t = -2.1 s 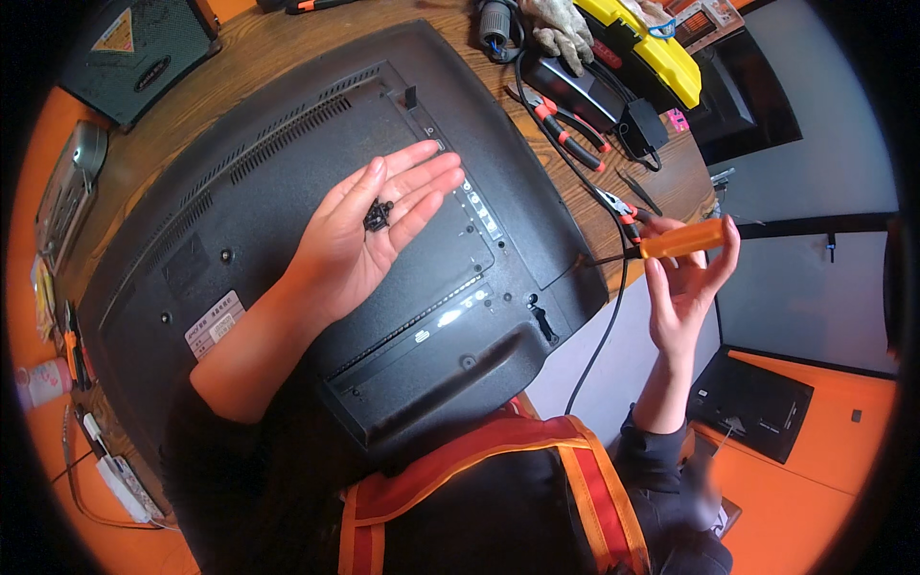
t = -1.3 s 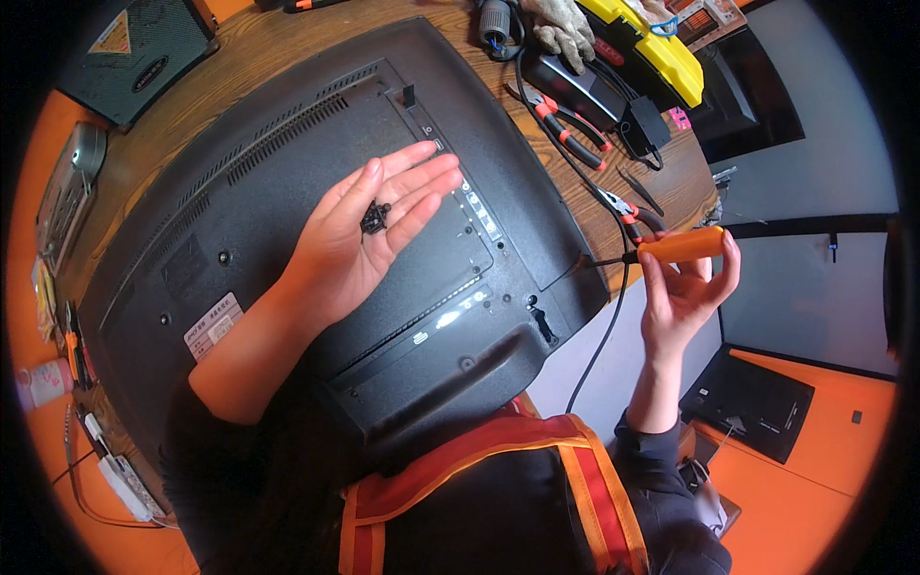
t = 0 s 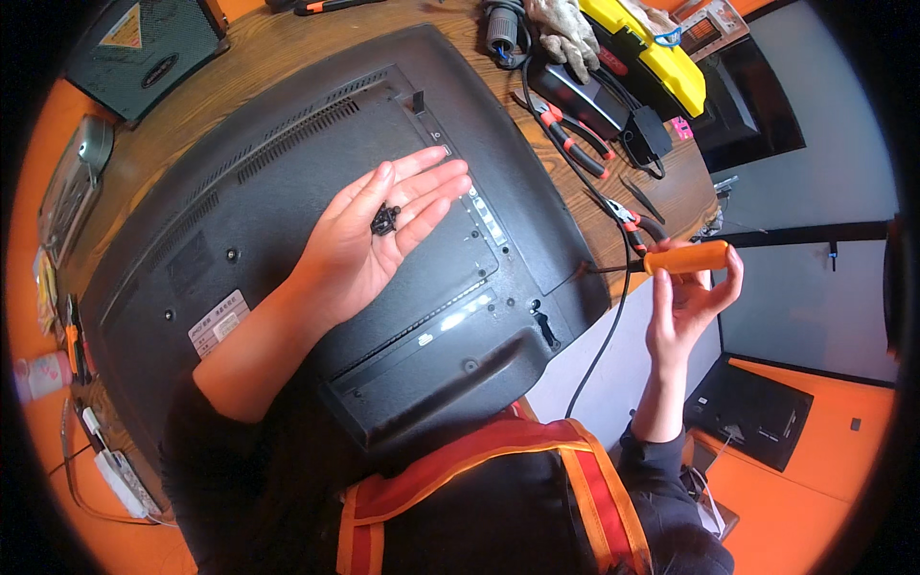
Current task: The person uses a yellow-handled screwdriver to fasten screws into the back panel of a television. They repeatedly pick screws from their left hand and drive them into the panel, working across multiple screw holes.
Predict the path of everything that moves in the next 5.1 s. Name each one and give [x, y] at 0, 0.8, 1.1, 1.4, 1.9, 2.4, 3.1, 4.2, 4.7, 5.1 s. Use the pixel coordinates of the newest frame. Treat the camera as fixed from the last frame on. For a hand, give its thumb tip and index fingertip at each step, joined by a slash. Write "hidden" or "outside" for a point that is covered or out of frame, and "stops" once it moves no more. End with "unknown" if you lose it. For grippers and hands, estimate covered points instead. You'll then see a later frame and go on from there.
yellow-handled screwdriver: [670, 260] [673, 261] [686, 251] hidden hidden hidden hidden hidden hidden hidden
bunch of small black screws: hidden [399, 214] [416, 208] [451, 188] hidden hidden hidden hidden hidden hidden
right hand: [656, 268]/[728, 248] [661, 269]/[726, 231] [664, 261]/[725, 224] [662, 236]/[725, 202] [640, 211]/[718, 170] [654, 215]/[725, 184] [660, 232]/[729, 209] [652, 231]/[714, 189] [649, 235]/[727, 208] [645, 239]/[730, 212]

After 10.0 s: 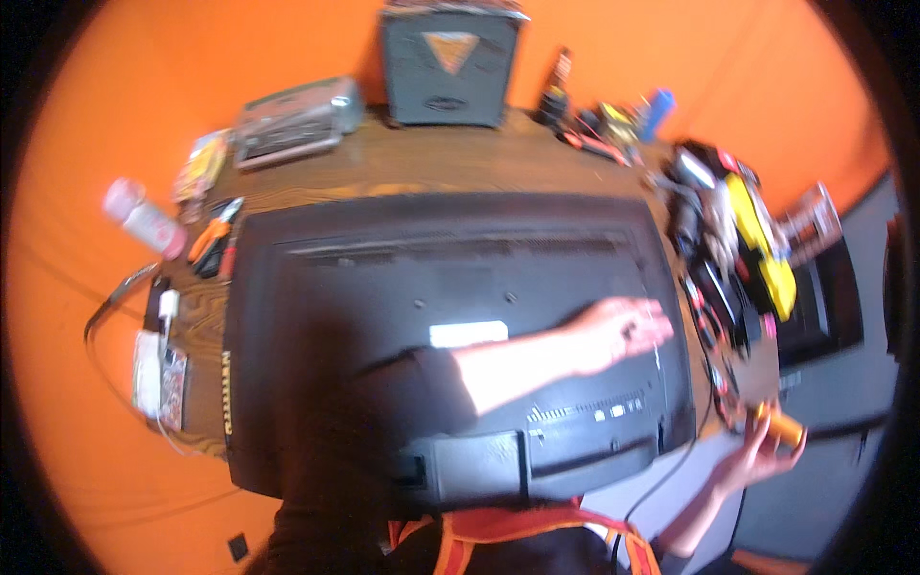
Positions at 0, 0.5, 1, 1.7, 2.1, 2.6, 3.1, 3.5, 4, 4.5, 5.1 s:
yellow-handled screwdriver: [773, 421] [717, 363] [707, 366] [706, 365] [704, 364] [703, 364] [708, 363] [709, 367] [705, 378] [732, 384] [752, 470]
bunch of small black screws: [628, 331] [612, 330] [616, 336] [615, 338] [615, 339] [615, 339] [615, 338] [614, 344] [612, 342] [612, 337] [606, 327]
single small black screw: hidden hidden hidden hidden hidden hidden [637, 331] [642, 331] [644, 328] [660, 337] [708, 431]
left hand: [645, 308]/[656, 307] [632, 312]/[651, 305] [637, 330]/[652, 312] [635, 337]/[650, 313] unknown
right hand: [766, 419]/[798, 422] [722, 364]/[762, 369] [710, 367]/[751, 371] [709, 368]/[752, 374] [708, 366]/[750, 367] [709, 366]/[750, 366] [715, 367]/[750, 367] [717, 370]/[756, 377] [700, 381]/[758, 404] [741, 392]/[776, 401] [759, 472]/[785, 485]

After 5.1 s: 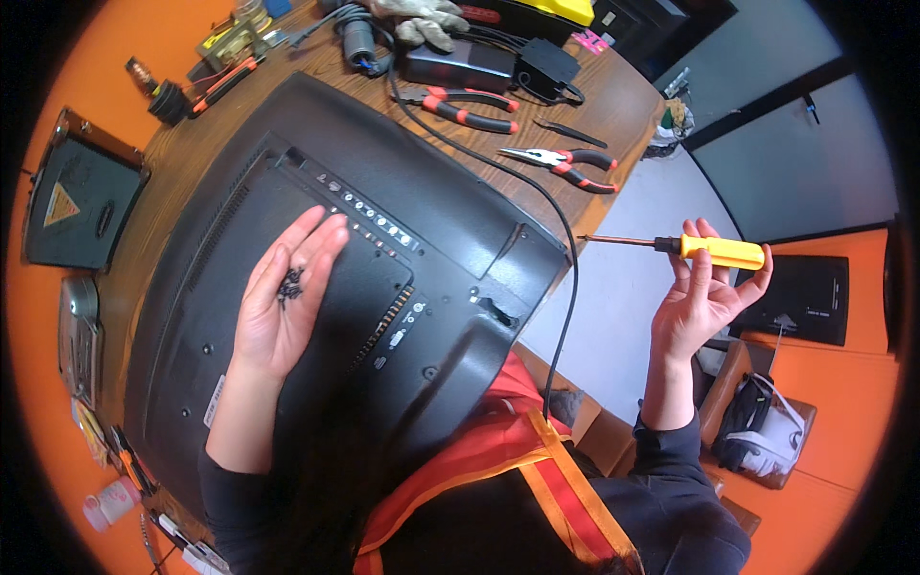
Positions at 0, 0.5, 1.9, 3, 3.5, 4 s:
yellow-handled screwdriver: [693, 249] [659, 246] [631, 226] [627, 208] stops
single small black screw: [582, 237] [569, 251] hidden hidden hidden hidden
right hand: [704, 252]/[762, 243] [648, 252]/[716, 230] [617, 242]/[673, 198] [614, 228]/[670, 179] [612, 230]/[668, 181] [602, 231]/[662, 172]

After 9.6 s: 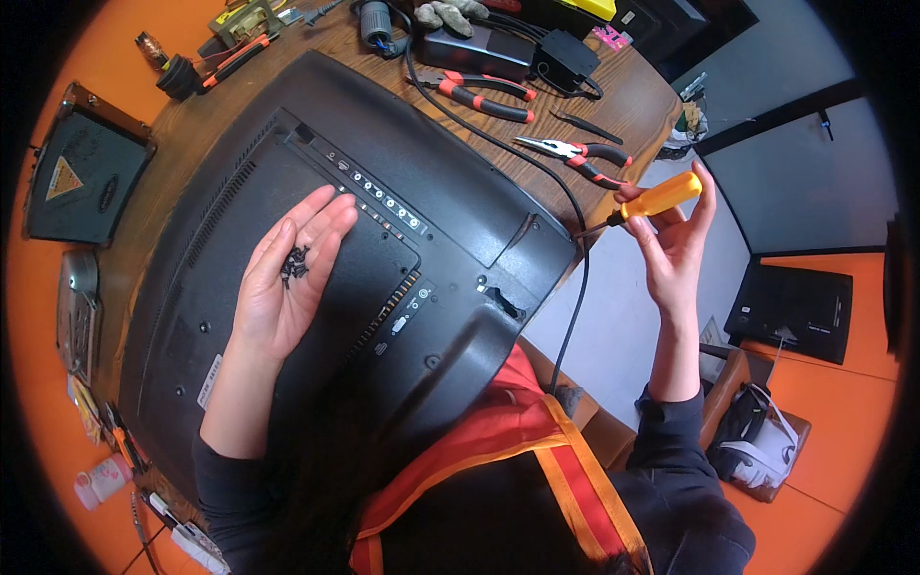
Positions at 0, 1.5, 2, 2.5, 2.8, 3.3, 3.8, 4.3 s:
yellow-handled screwdriver: [650, 203] [678, 218] [654, 220] [641, 210] [638, 210] [642, 199] [507, 132] [486, 145]
bunch of small black screws: hidden hidden [296, 263] [297, 262] [297, 262] [304, 254] [313, 257] [325, 258]
right hand: [631, 217]/[690, 161] [657, 222]/[733, 194] [633, 228]/[703, 198] [627, 225]/[684, 181] [612, 222]/[676, 189] [621, 216]/[689, 175] [501, 140]/[617, 71] [465, 152]/[580, 75]

